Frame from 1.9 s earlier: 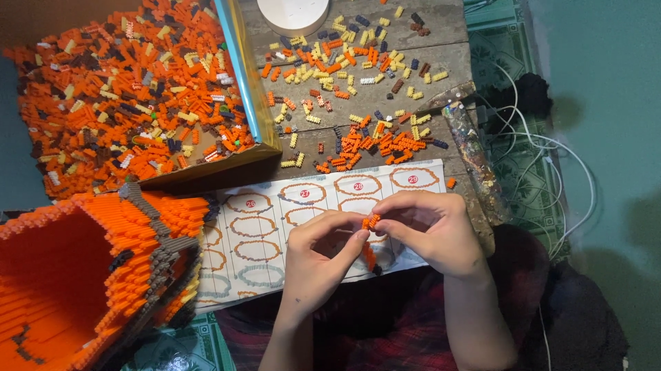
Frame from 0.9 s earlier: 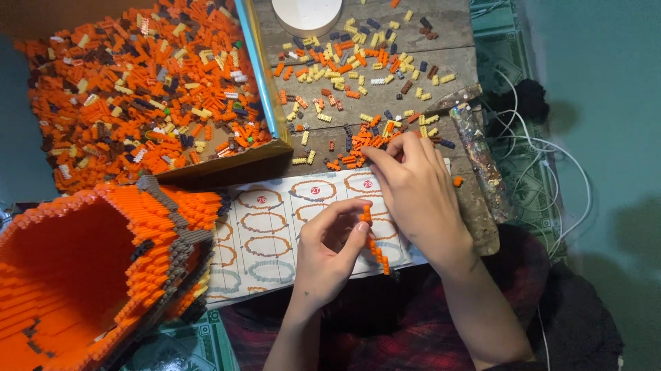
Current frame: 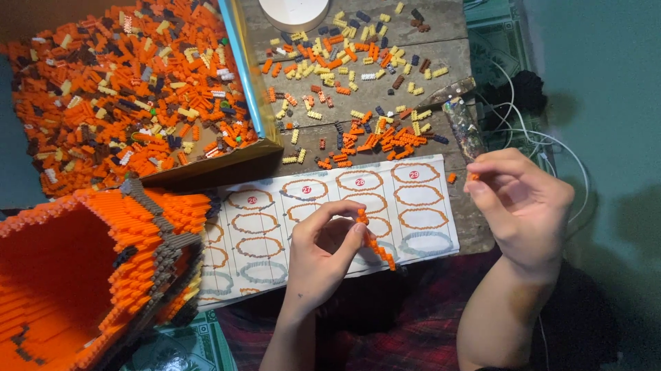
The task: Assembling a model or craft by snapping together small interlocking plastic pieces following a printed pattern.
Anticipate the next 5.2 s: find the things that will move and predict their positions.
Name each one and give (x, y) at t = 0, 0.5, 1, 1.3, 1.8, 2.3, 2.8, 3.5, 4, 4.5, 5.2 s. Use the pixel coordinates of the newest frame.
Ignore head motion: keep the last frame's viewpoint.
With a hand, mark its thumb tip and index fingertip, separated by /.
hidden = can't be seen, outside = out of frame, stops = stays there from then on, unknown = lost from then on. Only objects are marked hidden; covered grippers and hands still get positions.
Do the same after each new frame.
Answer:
strip of interlocked orange bricks: (376, 244) (380, 240) (380, 241) (380, 241) (383, 242) (383, 243) (389, 243) (397, 244) (394, 246) (389, 247) (385, 243)
small orange brick: (474, 176) (462, 176) (448, 183) (439, 183) (436, 184) (457, 179) (450, 179) (455, 180) (403, 206) (375, 215) (374, 214)
left hand: (363, 225)/(365, 213) (364, 226)/(361, 216) (366, 227)/(364, 217) (368, 226)/(366, 218) (367, 226)/(367, 218) (366, 226)/(365, 211) (370, 229)/(365, 219) (375, 233)/(372, 218) (377, 233)/(374, 221) (380, 231)/(379, 216) (377, 231)/(377, 216)
right hand: (472, 178)/(473, 168) (461, 182)/(466, 162) (449, 190)/(450, 178) (441, 191)/(442, 176) (437, 192)/(442, 177) (457, 183)/(462, 169) (454, 184)/(456, 170) (456, 188)/(461, 172) (407, 214)/(407, 199) (385, 220)/(381, 208) (383, 219)/(377, 205)

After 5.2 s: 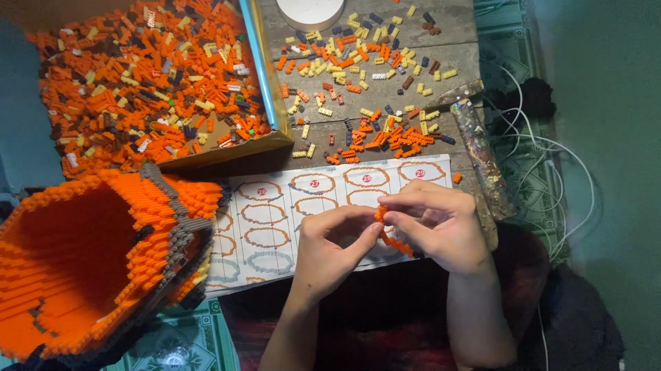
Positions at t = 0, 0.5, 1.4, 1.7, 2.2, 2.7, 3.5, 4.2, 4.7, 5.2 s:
strip of interlocked orange bricks: (390, 240) (386, 240) (392, 232) (398, 228) (392, 234) (385, 243) (337, 243) (350, 261) (371, 256) (370, 251)
small orange brick: hidden hidden hidden (459, 176) hidden hidden hidden (443, 189) (432, 192) (421, 196)
left hand: (384, 227)/(384, 213) (382, 226)/(384, 215) (370, 220)/(368, 190) (372, 217)/(373, 206) (364, 222)/(361, 202) (361, 219)/(358, 203) (316, 205)/(320, 190) (349, 215)/(346, 201) (366, 216)/(365, 207) (366, 215)/(363, 204)
right hand: (390, 217)/(385, 202) (385, 215)/(380, 202) (499, 183)/(505, 179) (465, 176)/(464, 173) (458, 163)/(453, 162) (425, 167)/(419, 147) (374, 162)/(374, 156) (438, 195)/(438, 185) (425, 216)/(425, 204) (420, 212)/(420, 202)

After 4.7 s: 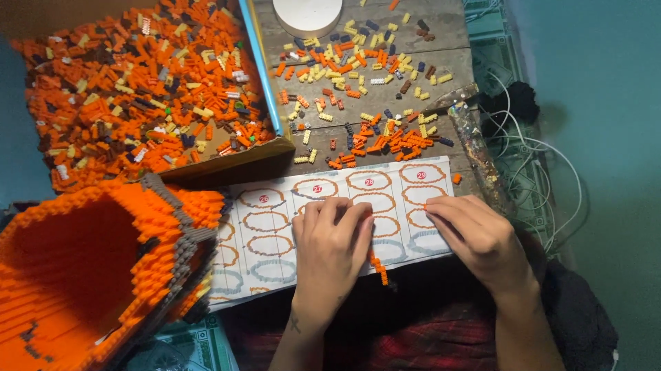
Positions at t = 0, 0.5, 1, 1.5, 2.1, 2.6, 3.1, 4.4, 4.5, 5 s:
strip of interlocked orange bricks: (376, 262) (376, 256) (370, 248) (374, 254) (375, 256) (374, 257) (375, 258) (404, 266) (407, 264) (399, 258)
small orange brick: (434, 195) (423, 199) (413, 203) (370, 207) (368, 208) (366, 214) hidden hidden hidden hidden
small orange brick: hidden hidden hidden hidden hidden hidden (384, 145) (450, 211) stops
left hand: (369, 221)/(368, 213) (370, 221)/(366, 209) (359, 214)/(358, 212) (371, 217)/(364, 212) (371, 219)/(364, 211) (370, 220)/(365, 213) (370, 221)/(374, 207) (379, 234)/(380, 215) (380, 233)/(380, 211) (381, 239)/(383, 222)
right hand: (428, 219)/(427, 207) (422, 215)/(422, 206) (411, 210)/(415, 208) (374, 216)/(376, 208) (377, 215)/(374, 207) (370, 225)/(368, 203) (390, 152)/(388, 138) (439, 216)/(444, 201) (439, 216)/(444, 202) (447, 219)/(449, 202)

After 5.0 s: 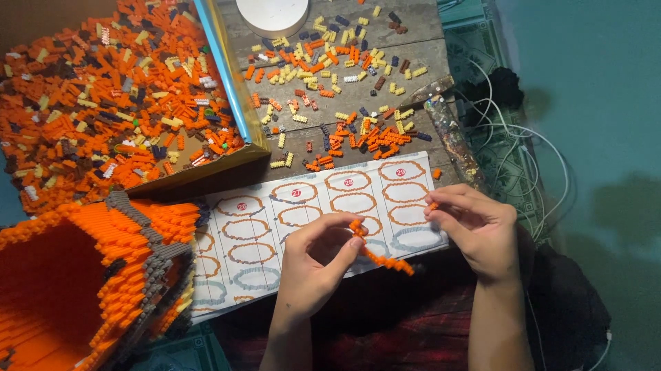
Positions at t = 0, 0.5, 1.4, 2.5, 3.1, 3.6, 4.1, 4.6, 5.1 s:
strip of interlocked orange bricks: (380, 259) (352, 235) (350, 239) (346, 243) (341, 246) (343, 272) (350, 276) (357, 276) (356, 270)
small orange brick: (433, 206) (417, 216) (378, 225) (375, 226) hidden hidden hidden hidden hidden
left hand: (361, 240)/(363, 223) (360, 231)/(369, 227) (366, 236)/(375, 227) (366, 238)/(371, 230) (357, 230)/(364, 226) stops
right hand: (429, 215)/(431, 197) (417, 221)/(416, 214) (382, 224)/(379, 217) (379, 223)/(380, 213) (378, 191)/(373, 181) (365, 140)/(367, 139) (385, 148)/(386, 146) (390, 142)/(386, 137) (378, 145)/(375, 140)

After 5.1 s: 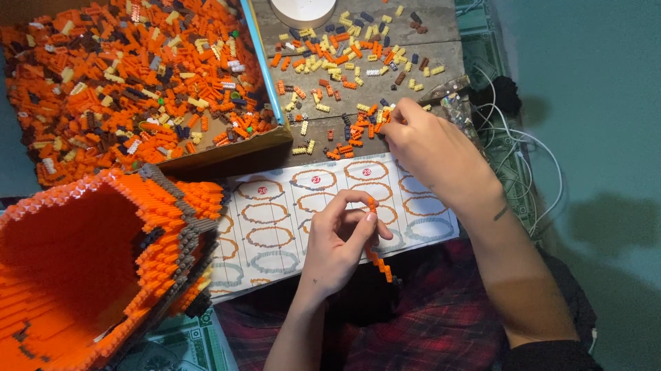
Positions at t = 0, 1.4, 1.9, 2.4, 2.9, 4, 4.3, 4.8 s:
strip of interlocked orange bricks: (375, 256) (377, 253) (372, 248) (373, 245) (370, 237) (366, 249) stops
small black brick: hidden hidden (397, 203) (392, 204) (392, 205) (361, 203) (358, 201) (379, 205)
small black brick: hidden (415, 171) (415, 171) (415, 171) (415, 171) (415, 174) (410, 183) (401, 199)
left hand: (375, 219)/(381, 210) (379, 216)/(381, 210) (381, 217)/(382, 207) (385, 218)/(389, 208) (386, 217)/(389, 207) (354, 205)/(363, 205) (352, 205)/(360, 207) (379, 213)/(381, 210)
right hand: (394, 139)/(392, 135) (441, 183)/(436, 174) (398, 208)/(399, 201) (393, 207)/(395, 200) (390, 210)/(396, 201) (414, 172)/(418, 170) (429, 185)/(427, 182) (407, 206)/(407, 195)

